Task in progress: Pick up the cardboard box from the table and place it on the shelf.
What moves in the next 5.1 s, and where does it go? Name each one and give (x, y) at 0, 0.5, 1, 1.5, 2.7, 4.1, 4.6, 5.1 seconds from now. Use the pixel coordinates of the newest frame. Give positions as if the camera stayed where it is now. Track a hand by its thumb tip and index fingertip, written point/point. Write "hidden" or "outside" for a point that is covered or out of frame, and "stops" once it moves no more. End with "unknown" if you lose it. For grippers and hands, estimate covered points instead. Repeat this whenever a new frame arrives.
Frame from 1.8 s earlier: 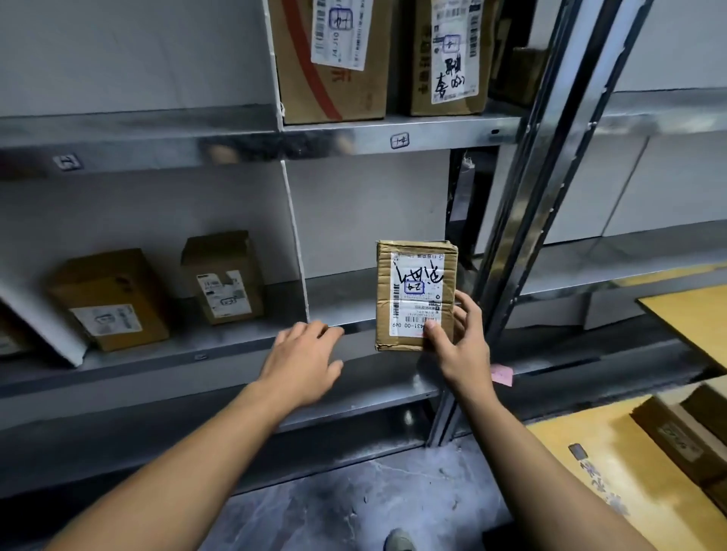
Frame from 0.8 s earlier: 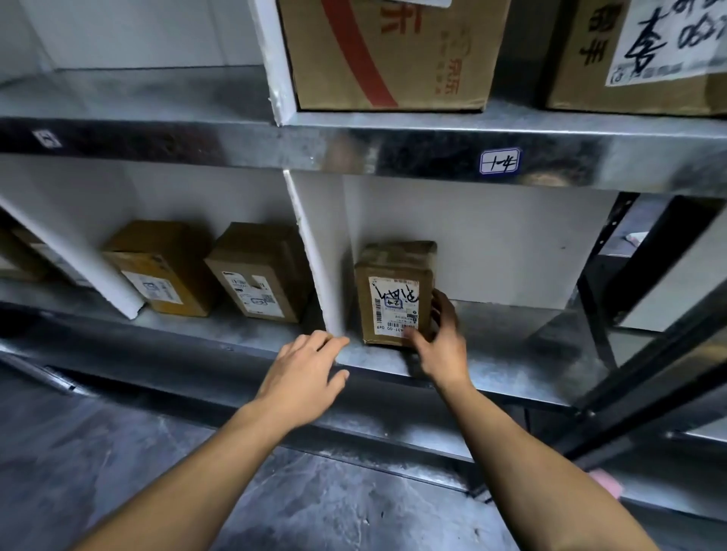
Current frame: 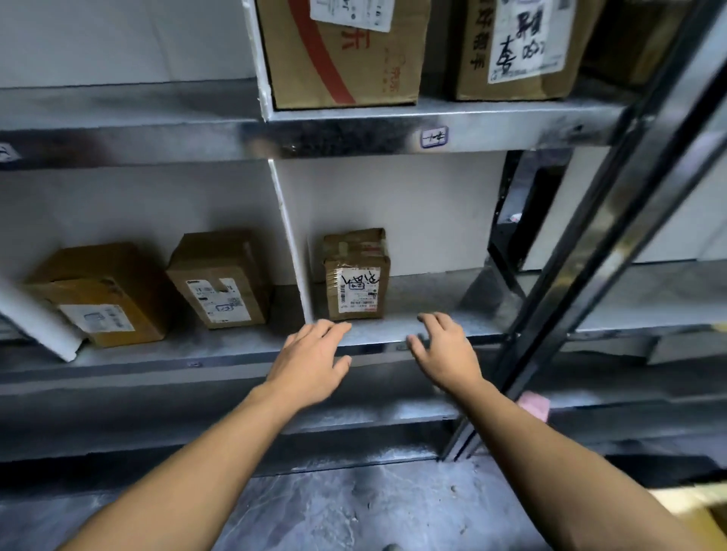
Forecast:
small cardboard box with label marked 2-4: outside outside outside outside (680, 424) (502, 369) (473, 281) (452, 264)
left hand: (350, 350)/(350, 316) (498, 468)/(513, 428) outside outside (657, 453)/(648, 403) (478, 411)/(473, 364) (438, 315)/(439, 278) (416, 318)/(412, 290)
right hand: (410, 337)/(419, 321) (583, 541)/(611, 532) outside outside outside (515, 408)/(541, 368) (484, 303)/(497, 282) (459, 283)/(471, 260)

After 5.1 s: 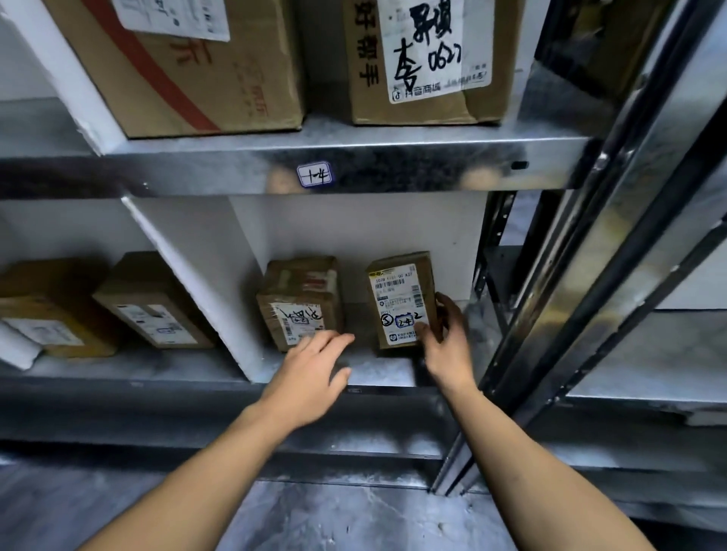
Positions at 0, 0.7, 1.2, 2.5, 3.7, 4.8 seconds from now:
left hand: (349, 365)/(351, 330) (338, 367)/(338, 337) (346, 374)/(351, 341) unknown
right hand: (414, 322)/(433, 295) (407, 333)/(427, 303) (413, 379)/(422, 358) unknown

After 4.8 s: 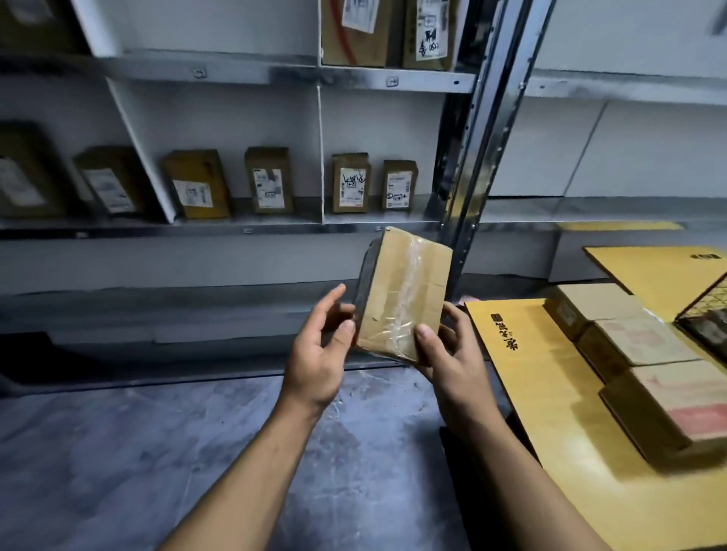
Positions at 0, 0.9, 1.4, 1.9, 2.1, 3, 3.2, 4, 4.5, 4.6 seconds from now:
plain taped cardboard box with barcode label: (403, 295) (305, 252) (194, 179) (151, 58) (145, 8) (144, 4) (141, 3) outside hidden hidden
left hand: (353, 322)/(349, 287) (299, 291)/(278, 257) (187, 225)/(167, 186) (110, 111)/(104, 86) (114, 97)/(109, 71) (132, 50)/(125, 28) (128, 48)/(121, 24) (208, 135)/(215, 114) (360, 211)/(374, 194) (398, 227)/(414, 212)
right hand: (416, 325)/(426, 300) (331, 278)/(337, 240) (210, 205)/(237, 170) (177, 91)/(203, 65) (170, 38)/(194, 12) (161, 26)/outside (156, 25)/outside (247, 146)/(265, 139) (397, 226)/(422, 220) (439, 249)/(465, 243)

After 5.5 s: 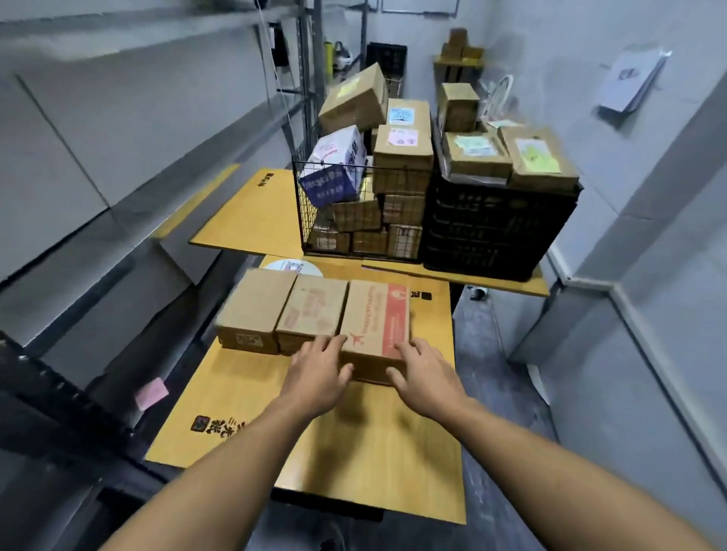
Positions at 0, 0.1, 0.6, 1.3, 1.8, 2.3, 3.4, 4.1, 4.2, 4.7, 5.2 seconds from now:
cardboard box with red Happy shopping stripe: (375, 328) (375, 328) (382, 336) (415, 300) (417, 287) (406, 297) outside hidden hidden hidden hidden
left hand: (352, 358)/(344, 329) (354, 344)/(349, 319) (363, 349)/(353, 327) (406, 314)/(387, 294) (422, 315)/(390, 284) (413, 319)/(369, 290) unknown
right hand: (387, 364)/(395, 338) (389, 346)/(398, 325) (399, 344)/(412, 327) (455, 315)/(461, 291) (444, 304)/(445, 282) (448, 314)/(445, 292) outside unknown

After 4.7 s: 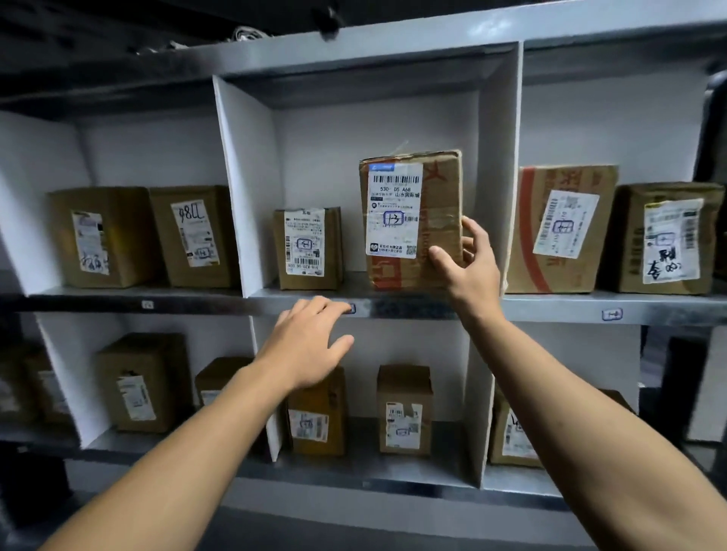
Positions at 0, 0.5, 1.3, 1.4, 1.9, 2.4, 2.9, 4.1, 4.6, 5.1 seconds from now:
left hand: (353, 330)/(351, 297) (364, 315)/(361, 290) (330, 358)/(330, 327) (345, 385)/(345, 351) outside/(587, 547) outside outside unknown
right hand: (431, 243)/(459, 214) (424, 248)/(445, 226) (401, 331)/(412, 315) (410, 377)/(422, 361) outside unknown

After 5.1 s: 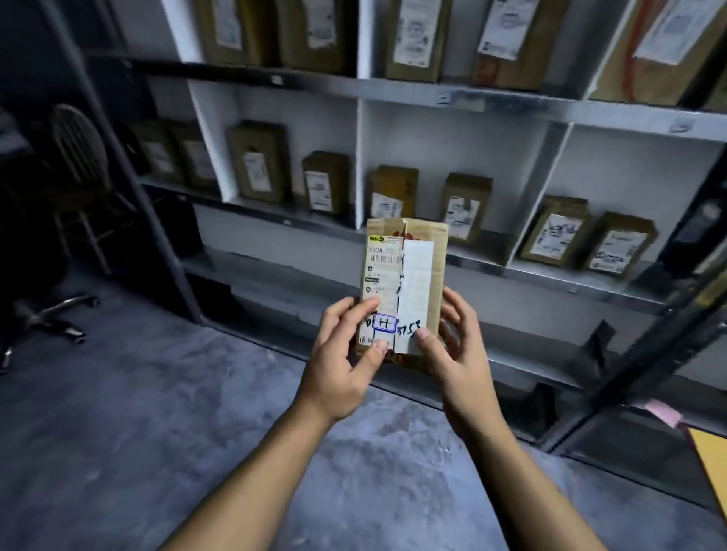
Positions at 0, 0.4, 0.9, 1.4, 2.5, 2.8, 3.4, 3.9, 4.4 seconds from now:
cardboard box with faded red print and label marked 1-1: (401, 290) (239, 253) (162, 136) (91, 50) (86, 7) (87, 8) (62, 4) hidden hidden
left hand: (382, 342)/(376, 299) (229, 307)/(219, 266) (151, 181)/(138, 142) (60, 109)/(53, 86) (71, 66)/(73, 50) (66, 65)/(71, 49) (95, 104)/(109, 95) (196, 163)/(215, 150) (296, 269)/(326, 259)
right hand: (416, 330)/(437, 288) (242, 296)/(275, 246) (168, 165)/(193, 135) (102, 78)/(118, 52) (99, 27)/(109, 1) (104, 29)/(114, 6) (120, 95)/(137, 87) (202, 183)/(221, 174) (280, 321)/(309, 329)

